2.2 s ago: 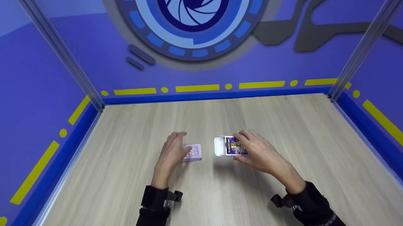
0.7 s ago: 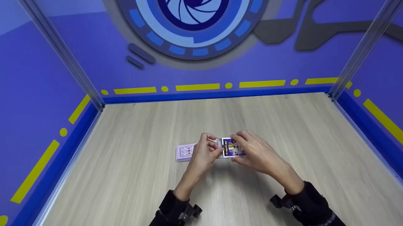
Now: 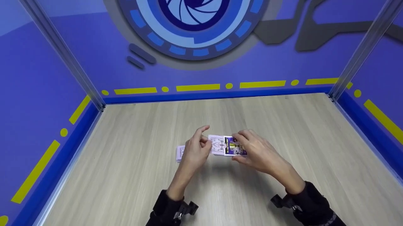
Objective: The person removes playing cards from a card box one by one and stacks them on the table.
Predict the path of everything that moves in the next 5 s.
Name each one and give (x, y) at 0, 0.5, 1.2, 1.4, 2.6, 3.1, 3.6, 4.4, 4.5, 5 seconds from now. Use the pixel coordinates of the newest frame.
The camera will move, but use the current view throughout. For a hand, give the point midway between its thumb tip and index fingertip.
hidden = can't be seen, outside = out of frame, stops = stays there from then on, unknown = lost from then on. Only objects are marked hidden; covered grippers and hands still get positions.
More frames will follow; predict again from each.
pink-backed playing card: (217, 145) (213, 148) (204, 146) (198, 146) (189, 152) stops
left hand: (212, 137) (221, 150) (208, 148) (201, 146) (187, 149) (187, 153) (186, 154) (203, 138) (210, 139) (220, 143)

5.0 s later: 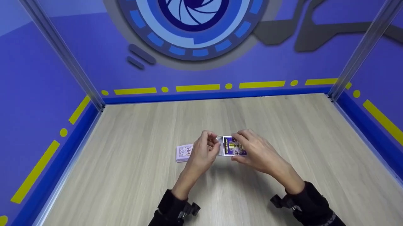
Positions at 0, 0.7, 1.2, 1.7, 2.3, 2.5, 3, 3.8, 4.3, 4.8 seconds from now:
pink-backed playing card: hidden (219, 146) (215, 145) (213, 146) (208, 146) (199, 142) (190, 146) (192, 151) (191, 151) (187, 151)
left hand: (220, 143) (222, 147) (215, 141) (219, 150) (207, 147) (200, 144) (188, 148) (190, 153) stops

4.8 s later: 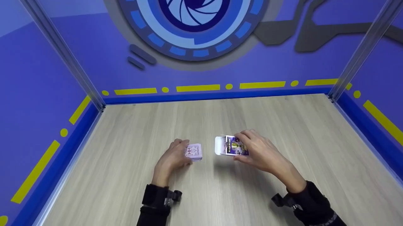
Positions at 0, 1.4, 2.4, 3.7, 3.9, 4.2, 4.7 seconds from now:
pink-backed playing card: hidden (221, 146) (216, 145) (201, 142) (195, 142) (190, 144) (190, 148)
left hand: (192, 153) (223, 147) (214, 139) (200, 145) (195, 145) (190, 147) (190, 150)

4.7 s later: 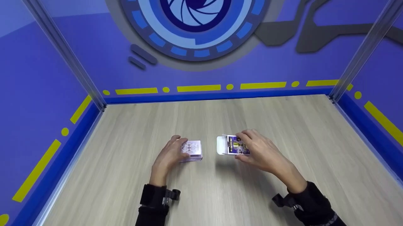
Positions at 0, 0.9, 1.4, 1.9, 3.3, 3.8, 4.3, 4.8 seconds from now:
pink-backed playing card: (190, 148) (190, 150) (191, 151) (184, 154) stops
left hand: (190, 150) (190, 153) (191, 154) (192, 152) (223, 144) (221, 142) (216, 136) (213, 140)

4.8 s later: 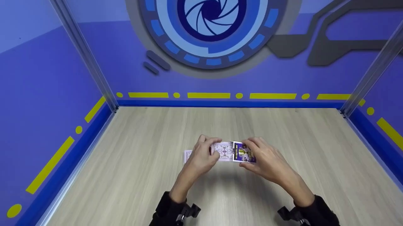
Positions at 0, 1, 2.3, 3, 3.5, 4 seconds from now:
pink-backed playing card: (222, 151) (197, 144) (198, 154) (199, 155) (190, 155) (190, 155)
left hand: (221, 147) (199, 147) (197, 157) (198, 159) (198, 155) (221, 145)

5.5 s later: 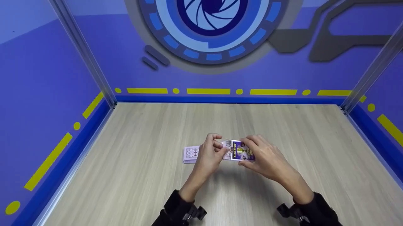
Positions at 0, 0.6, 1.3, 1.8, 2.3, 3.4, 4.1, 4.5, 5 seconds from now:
pink-backed playing card: (226, 149) (226, 149) (225, 148) (224, 149) (221, 147) (194, 147) (198, 151) stops
left hand: (226, 146) (224, 142) (222, 141) (227, 146) (217, 140) (195, 149) (197, 152) (197, 154) (198, 155)

